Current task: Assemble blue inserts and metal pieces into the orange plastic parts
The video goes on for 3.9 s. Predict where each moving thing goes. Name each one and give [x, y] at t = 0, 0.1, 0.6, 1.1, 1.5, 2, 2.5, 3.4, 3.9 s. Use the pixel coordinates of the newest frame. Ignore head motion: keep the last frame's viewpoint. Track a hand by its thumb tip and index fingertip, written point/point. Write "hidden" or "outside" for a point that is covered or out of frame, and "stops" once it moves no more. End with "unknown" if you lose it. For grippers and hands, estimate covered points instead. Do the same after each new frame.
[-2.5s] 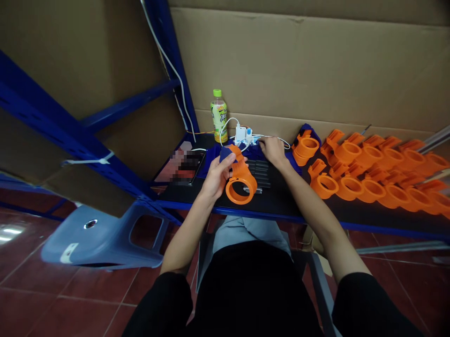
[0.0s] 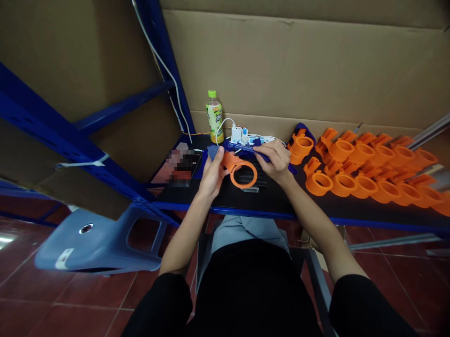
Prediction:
orange plastic dispenser body: [239, 170] [240, 171] [240, 171] [240, 171] [232, 169] [235, 168] [234, 169] [235, 166] [231, 166]
blue side cover plate: [246, 150] [242, 151] [241, 154] [240, 154] [234, 154] [245, 167] [244, 169] stops
left hand: [223, 147]/[225, 150] [224, 147]/[228, 149] [225, 147]/[229, 148] [227, 149]/[225, 149] [223, 151]/[218, 150] [242, 175]/[230, 150] [243, 179]/[235, 150] [247, 187]/[240, 151] [240, 188]/[233, 151]
right hand: [255, 152]/[251, 149] [253, 155]/[249, 152] [248, 160]/[246, 157] [250, 158]/[246, 156] [251, 160]/[240, 156] [244, 158]/[245, 159] [242, 161]/[248, 163] [245, 164]/[252, 165] [243, 162]/[248, 163]

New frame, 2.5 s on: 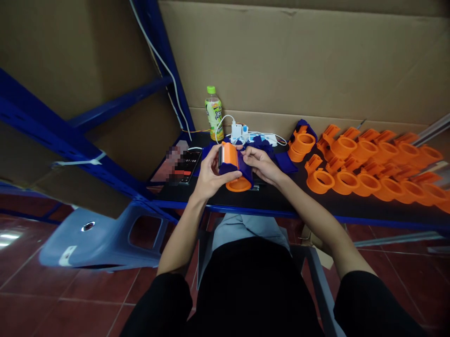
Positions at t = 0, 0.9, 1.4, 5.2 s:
orange plastic dispenser body: [233, 167] [235, 164] [231, 164] [319, 159]
left hand: [243, 177]/[235, 148] [247, 185]/[239, 149] [240, 186]/[232, 148] [243, 163]/[247, 163]

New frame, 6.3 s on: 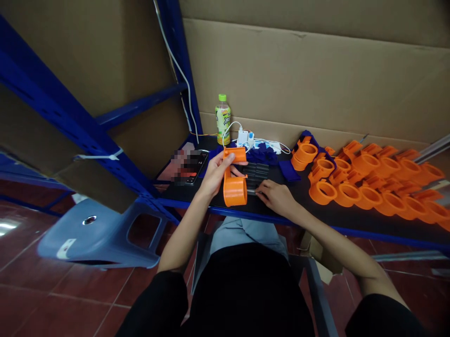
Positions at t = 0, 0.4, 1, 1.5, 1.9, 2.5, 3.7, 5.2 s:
orange plastic dispenser body: [235, 180] [233, 183] [233, 186] [236, 191] [244, 188] [237, 185] [238, 184] [245, 188]
silver metal blade: [252, 193] [252, 192] [259, 164] [260, 165] [251, 158] [240, 152] [240, 153] [248, 160]
black strip piece: hidden hidden hidden hidden hidden hidden [261, 171] [250, 164]
left hand: [235, 154]/[239, 154] [239, 157]/[241, 160] [240, 161]/[245, 157] [248, 167]/[246, 155] [250, 166]/[248, 156] [242, 157]/[245, 161] [243, 158]/[244, 160] [255, 168]/[247, 166]
right hand: [257, 194]/[255, 195] [259, 190]/[258, 192] [262, 167]/[264, 168] [267, 166]/[269, 169] [257, 157]/[258, 160] [273, 149]/[268, 147] [266, 171]/[269, 168] [257, 168]/[260, 166]

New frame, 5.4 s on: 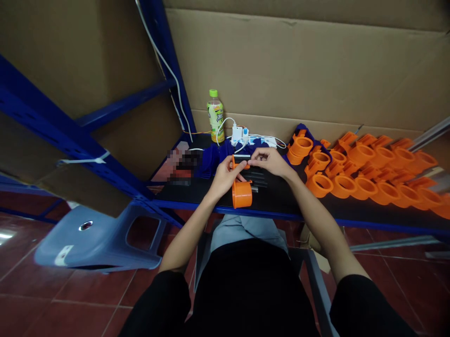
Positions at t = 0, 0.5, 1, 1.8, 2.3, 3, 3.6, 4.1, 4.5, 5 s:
orange plastic dispenser body: [241, 184] [235, 184] [236, 181] [235, 178] [233, 183] [232, 184] [265, 173] [242, 178] [242, 182] [246, 175]
small blue insert: hidden hidden [264, 143] [230, 149] [233, 149] [235, 151] [251, 144] [223, 151] stops
silver metal blade: [242, 155] [235, 154] [227, 150] [218, 149] [220, 147] [222, 148] hidden hidden hidden hidden
black strip piece: [243, 160] [237, 158] [229, 154] [220, 154] [221, 152] [223, 153] hidden hidden hidden hidden
left hand: [248, 162]/[242, 162] [238, 155]/[235, 160] [232, 149]/[234, 154] [225, 147]/[223, 154] [230, 153]/[223, 155] [227, 157]/[224, 157] [248, 161]/[249, 160] [227, 151]/[236, 153] [231, 154]/[237, 155] [233, 152]/[235, 152]
right hand: [246, 164]/[252, 164] [261, 150]/[258, 145] [262, 142]/[261, 141] [237, 157]/[231, 153] [240, 158]/[229, 147] [239, 165]/[230, 149] [259, 148]/[252, 138] [275, 144]/[277, 148] unknown

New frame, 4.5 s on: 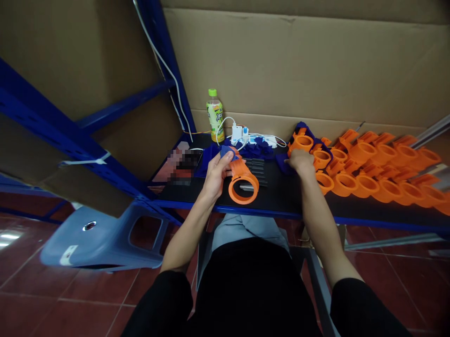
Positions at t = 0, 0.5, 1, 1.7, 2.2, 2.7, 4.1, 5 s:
orange plastic dispenser body: [242, 181] [247, 174] [249, 172] [247, 170] [245, 168] [245, 168] [323, 144] [317, 146]
blue side cover plate: [283, 163] [283, 162] [254, 153] [247, 154] [251, 163] [256, 167] [318, 132] [316, 131]
small blue insert: [225, 152] [225, 151] [226, 153] [228, 156] [234, 165] [238, 172] hidden hidden
left hand: [231, 153]/[237, 154] [233, 151]/[235, 151] [237, 155]/[232, 152] [239, 157]/[229, 151] [247, 166]/[235, 152] [251, 179]/[238, 151] [244, 161]/[248, 157] [249, 165]/[254, 164]

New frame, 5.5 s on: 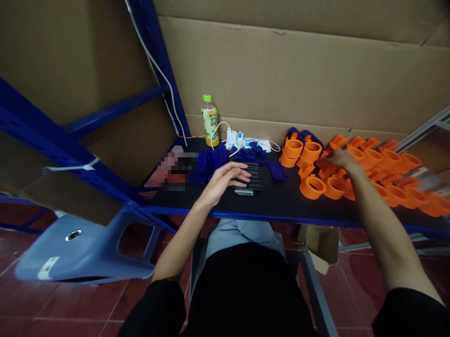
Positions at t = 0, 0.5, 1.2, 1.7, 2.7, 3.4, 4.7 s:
orange plastic dispenser body: hidden [343, 125] [221, 176] [225, 177] [228, 185] [232, 193] [241, 184]
silver metal blade: hidden hidden [243, 192] [245, 191] [258, 165] [247, 160] [240, 155]
left hand: [242, 169]/[247, 168] [242, 170]/[249, 164] [218, 152]/[222, 155] [223, 156]/[228, 155] [233, 165]/[239, 166] [243, 170]/[246, 167] [242, 164]/[234, 161]

